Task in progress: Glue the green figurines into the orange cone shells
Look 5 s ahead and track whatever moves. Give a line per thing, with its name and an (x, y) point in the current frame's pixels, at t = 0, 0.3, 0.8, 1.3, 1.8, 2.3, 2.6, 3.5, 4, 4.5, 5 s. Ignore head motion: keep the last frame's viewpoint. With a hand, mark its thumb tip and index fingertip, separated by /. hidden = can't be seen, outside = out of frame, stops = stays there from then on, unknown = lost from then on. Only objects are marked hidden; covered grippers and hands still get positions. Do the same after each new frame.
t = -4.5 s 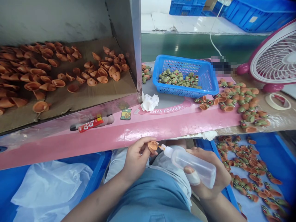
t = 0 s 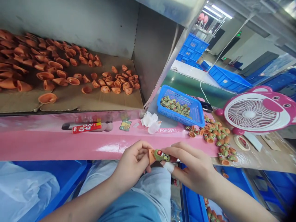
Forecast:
orange cone shell: (152, 157) (152, 157) (152, 156) (153, 156) (153, 159) (153, 159) (156, 155) (158, 163) (157, 158) stops
green figurine: (161, 156) (161, 156) (160, 155) (160, 156) (160, 160) (160, 160) (164, 155) (167, 163) (167, 158) (166, 160) (164, 159)
left hand: (153, 154)/(154, 152) (152, 155)/(153, 153) (153, 153)/(154, 152) (154, 156)/(155, 155) (154, 157)/(154, 159) (156, 156)/(155, 159) (157, 153)/(159, 152) (159, 154)/(161, 172) (153, 146)/(161, 165) (157, 149)/(160, 166) (156, 149)/(161, 164)
right hand: (169, 162)/(162, 152) (168, 163)/(161, 153) (168, 161)/(162, 152) (167, 163)/(161, 154) (170, 164)/(161, 160) (169, 165)/(161, 160) (171, 161)/(165, 155) (174, 170)/(169, 163) (172, 165)/(170, 157) (169, 168)/(168, 159) (167, 168)/(166, 159)

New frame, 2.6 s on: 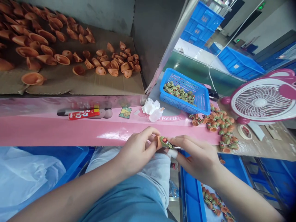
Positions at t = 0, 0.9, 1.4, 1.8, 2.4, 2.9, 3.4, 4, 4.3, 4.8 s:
orange cone shell: (158, 142) (160, 151) (159, 146) (159, 148) (158, 147) (158, 140) (157, 146) (158, 146) stops
green figurine: (166, 143) (170, 151) (171, 146) (169, 148) (167, 147) (166, 141) (167, 148) stops
left hand: (158, 141)/(161, 140) (161, 142)/(163, 160) (155, 134)/(163, 153) (159, 136)/(162, 154) (158, 137)/(162, 151) (151, 139)/(158, 137) (158, 139)/(158, 144) (164, 148)/(163, 139) stops
right hand: (174, 149)/(168, 143) (177, 158)/(173, 152) (175, 153)/(174, 145) (172, 157)/(171, 148) (170, 156)/(170, 147) (168, 144)/(172, 145) (171, 153)/(169, 148) (172, 154)/(171, 153) (173, 152)/(172, 152) (173, 155)/(172, 154)

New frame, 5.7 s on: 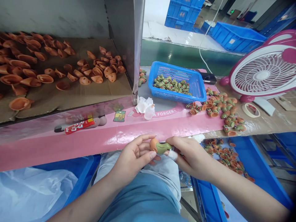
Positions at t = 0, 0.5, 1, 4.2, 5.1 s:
orange cone shell: (154, 145) (155, 145) (153, 142) (241, 168) (204, 164)
green figurine: (163, 148) (164, 149) (162, 146) (250, 169) (211, 167)
left hand: (157, 151)/(156, 138) (159, 150)/(158, 140) (156, 150)/(154, 137) (191, 147)/(203, 141) (209, 161)/(204, 166)
right hand: (169, 152)/(168, 150) (170, 153)/(167, 150) (167, 153)/(164, 145) (254, 173)/(242, 164) (217, 170)/(211, 172)

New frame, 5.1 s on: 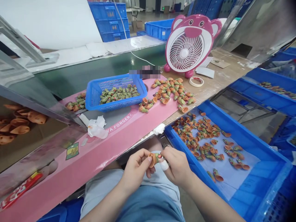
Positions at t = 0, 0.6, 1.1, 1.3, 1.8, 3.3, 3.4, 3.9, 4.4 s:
left hand: (153, 155)/(154, 161) (156, 164)/(159, 168) (154, 156)/(157, 165) (155, 157)/(154, 169) (154, 158)/(154, 169) (149, 150)/(157, 161) (150, 150)/(157, 162) (143, 158)/(143, 156) (109, 185)/(115, 177)
right hand: (160, 160)/(162, 163) (161, 163)/(162, 165) (158, 158)/(163, 161) (158, 158)/(162, 161) (159, 158)/(163, 162) (158, 159)/(154, 150) (158, 160)/(154, 151) (195, 135)/(195, 137) (147, 139)/(150, 131)

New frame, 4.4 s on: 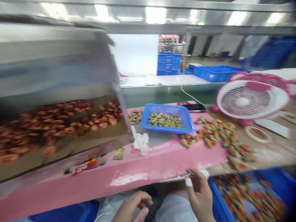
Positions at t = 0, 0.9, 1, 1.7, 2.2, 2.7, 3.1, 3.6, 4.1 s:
translucent glue bottle: (144, 148) (144, 147) (144, 147) (152, 148) (179, 185) (162, 218) (160, 218) (158, 214) (159, 214)
orange cone shell: hidden hidden hidden (117, 182) (134, 188) (136, 191) (137, 192) (138, 190) (137, 189)
left hand: (146, 208)/(151, 202) (109, 106)/(108, 108) (106, 106)/(104, 109) (121, 177)/(116, 171) (136, 186)/(136, 181) (138, 189)/(140, 186) stops
right hand: (187, 176)/(190, 168) (141, 152)/(145, 144) (141, 151)/(145, 144) (151, 153)/(156, 146) (180, 188)/(183, 177) outside/(170, 200) outside/(166, 200) outside/(164, 198) outside/(164, 199)

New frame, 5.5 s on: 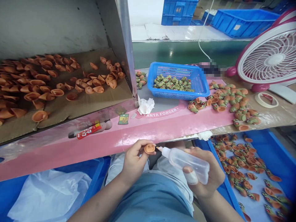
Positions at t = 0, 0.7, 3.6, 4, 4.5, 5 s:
translucent glue bottle: (186, 163) (183, 165) hidden hidden hidden (173, 103)
orange cone shell: (149, 149) (152, 149) hidden hidden hidden (176, 132)
green figurine: hidden hidden hidden (193, 74) (199, 93) (210, 127)
right hand: (183, 167)/(189, 151) (180, 171)/(187, 153) (173, 81)/(172, 77) (190, 79)/(189, 73) unknown

